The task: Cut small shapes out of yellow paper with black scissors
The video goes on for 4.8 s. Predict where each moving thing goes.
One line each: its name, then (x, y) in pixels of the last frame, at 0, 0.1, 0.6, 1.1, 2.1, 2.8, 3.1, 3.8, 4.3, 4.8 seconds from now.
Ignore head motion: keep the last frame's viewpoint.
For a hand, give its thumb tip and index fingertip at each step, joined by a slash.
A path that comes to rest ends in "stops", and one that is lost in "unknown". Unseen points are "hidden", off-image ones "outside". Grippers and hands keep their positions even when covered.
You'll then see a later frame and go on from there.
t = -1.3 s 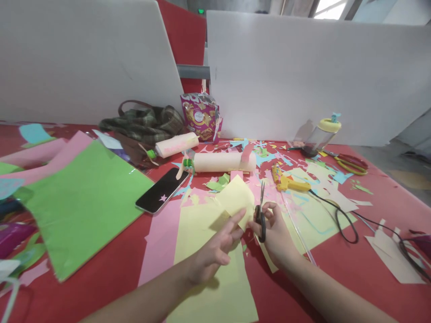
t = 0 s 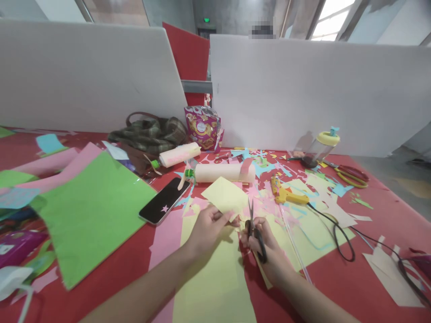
black scissors: (253, 230) (252, 228) (248, 231) (249, 228) (248, 227) (246, 232) (244, 233) (244, 235) (242, 239) (238, 251)
yellow paper rectangle: (225, 196) (226, 189) (235, 185) (236, 188) (235, 188) (237, 189) (238, 190) (240, 197) (239, 201) (233, 213)
left hand: (235, 212)/(235, 220) (234, 202)/(234, 209) (244, 206)/(244, 207) (243, 208)/(241, 211) (243, 207)/(241, 208) (239, 208)/(240, 200) (237, 209)/(238, 203) (233, 217)/(236, 211) (229, 221)/(230, 219) (217, 233)/(210, 227)
right hand: (249, 237)/(256, 231) (250, 239)/(255, 233) (258, 244)/(250, 235) (257, 239)/(250, 232) (250, 233)/(251, 234) (247, 241)/(252, 244) (243, 244)/(253, 247) (250, 245)/(249, 246) (247, 251)/(250, 252) (239, 267)/(256, 258)

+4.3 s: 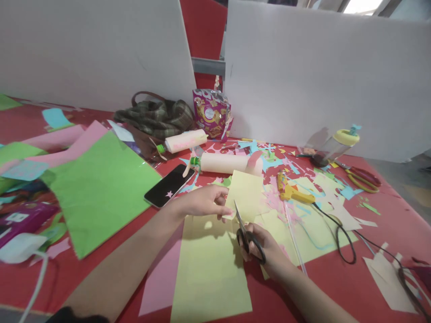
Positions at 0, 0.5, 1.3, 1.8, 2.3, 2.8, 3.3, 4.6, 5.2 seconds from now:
black scissors: (244, 232) (240, 244) (238, 249) (239, 252) (239, 253) (239, 249) (240, 245) (253, 221) (256, 218)
yellow paper rectangle: (245, 196) (239, 207) (235, 217) (235, 223) (235, 230) (231, 229) (233, 225) (234, 217) (234, 217)
small yellow paper cutout: hidden hidden hidden hidden hidden hidden hidden (230, 194) (223, 201)
left hand: (234, 214)/(234, 211) (221, 225)/(214, 218) (214, 236)/(208, 217) (216, 244)/(219, 234) (215, 244)/(228, 239) (215, 231)/(232, 225) (217, 229)/(232, 223) (229, 202)/(237, 193) (223, 203)/(232, 196)
right hand: (250, 246)/(252, 245) (241, 259)/(257, 252) (240, 268)/(253, 256) (242, 271)/(252, 258) (240, 268)/(254, 258) (240, 263)/(254, 256) (238, 257)/(255, 253) (250, 225)/(260, 235) (255, 226)/(259, 230)

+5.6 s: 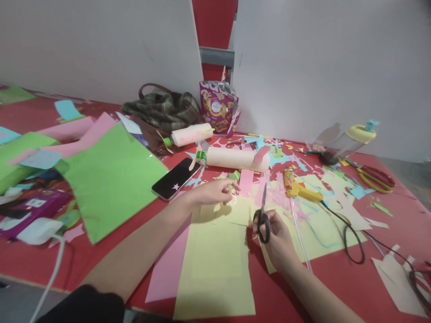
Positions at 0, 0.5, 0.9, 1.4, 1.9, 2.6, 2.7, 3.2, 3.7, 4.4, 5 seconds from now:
black scissors: (263, 214) (272, 213) (274, 214) (271, 214) (266, 219) (263, 222) (264, 222) (262, 220) (256, 224) stops
small yellow paper cutout: (232, 196) (252, 218) (256, 221) (250, 223) (249, 229) (248, 230) (248, 230) (248, 227) (245, 194) (250, 200) (251, 199)
left hand: (233, 199)/(241, 193) (251, 213)/(260, 204) (258, 221)/(266, 212) (247, 221)/(245, 235) (250, 228)/(242, 246) (246, 228)/(236, 243) (247, 229)/(236, 244) (247, 224)/(239, 237) (244, 191)/(235, 203) (248, 200)/(240, 210) (248, 200)/(240, 210)
right hand: (261, 224)/(267, 225) (259, 224)/(271, 217) (259, 223)/(271, 219) (257, 224)/(269, 218) (253, 229)/(266, 224) (251, 233)/(262, 225) (251, 233)/(263, 226) (254, 227)/(262, 225) (264, 239)/(256, 227) (265, 237)/(255, 224) (266, 233)/(256, 227)

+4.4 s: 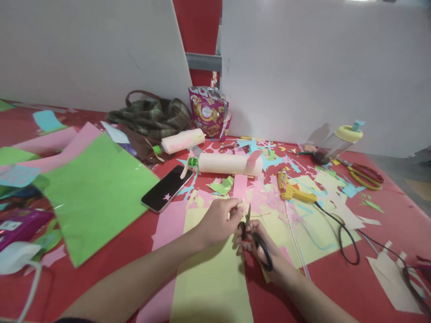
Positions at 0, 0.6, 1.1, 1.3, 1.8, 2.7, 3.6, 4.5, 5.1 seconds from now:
black scissors: (250, 231) (249, 231) (249, 230) (249, 231) (248, 231) (248, 231) (249, 231) (253, 228) (266, 221)
small yellow paper cutout: (244, 208) (244, 207) (244, 207) (244, 206) (243, 207) (243, 206) (243, 208) (241, 207) (252, 226)
left hand: (242, 208)/(234, 220) (241, 208)/(234, 220) (241, 208)/(237, 220) (241, 207)/(237, 220) (241, 206)/(236, 220) (240, 208)/(235, 220) (242, 209)/(237, 222) (240, 206)/(233, 220) (251, 228)/(241, 244)
right hand: (259, 248)/(250, 233) (260, 244)/(251, 236) (258, 245)/(249, 237) (258, 246)/(250, 237) (256, 245)/(250, 238) (256, 247)/(252, 241) (254, 245)/(251, 241) (253, 241)/(254, 234) (254, 230)/(265, 226)

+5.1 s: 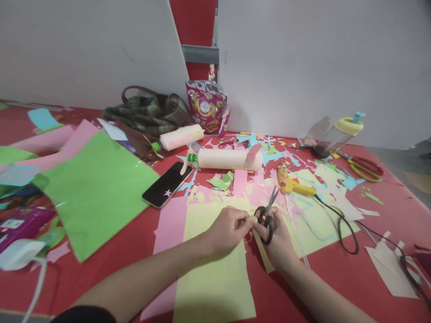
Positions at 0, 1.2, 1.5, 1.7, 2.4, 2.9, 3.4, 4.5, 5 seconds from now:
black scissors: (266, 214) (250, 226) stops
small yellow paper cutout: (253, 219) (242, 200) (244, 202) (244, 206) stops
left hand: (251, 221)/(242, 236) (242, 199)/(237, 214) (243, 205)/(233, 218) (244, 207)/(233, 221) (244, 208)/(232, 222) (246, 208)/(235, 221) (248, 207)/(240, 223) (250, 208)/(246, 226) (249, 207)/(242, 224)
right hand: (254, 223)/(266, 218) (256, 245)/(253, 227) (260, 247)/(252, 229) (260, 249)/(252, 229) (263, 241)/(251, 233) (262, 236)/(252, 233) (259, 236)/(253, 234) (257, 233)/(253, 232) (254, 234)/(252, 232)

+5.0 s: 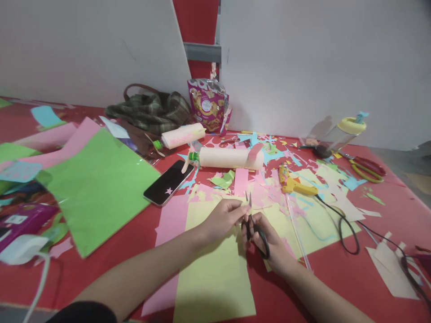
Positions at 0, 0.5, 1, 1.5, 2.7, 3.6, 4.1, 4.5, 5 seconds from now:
black scissors: (252, 223) (251, 223) (266, 212) (266, 214) (255, 219) (250, 225) stops
small yellow paper cutout: (247, 206) (247, 207) (252, 223) (250, 224) (241, 201) (244, 205) stops
left hand: (250, 206)/(243, 223) (250, 206)/(244, 223) (255, 220)/(245, 235) (250, 226)/(238, 234) (242, 202)/(233, 214) (241, 207)/(228, 214) stops
right hand: (255, 233)/(253, 230) (252, 234)/(256, 231) (257, 223)/(266, 214) (253, 227)/(265, 215) (256, 228)/(257, 223) (258, 243)/(252, 230) stops

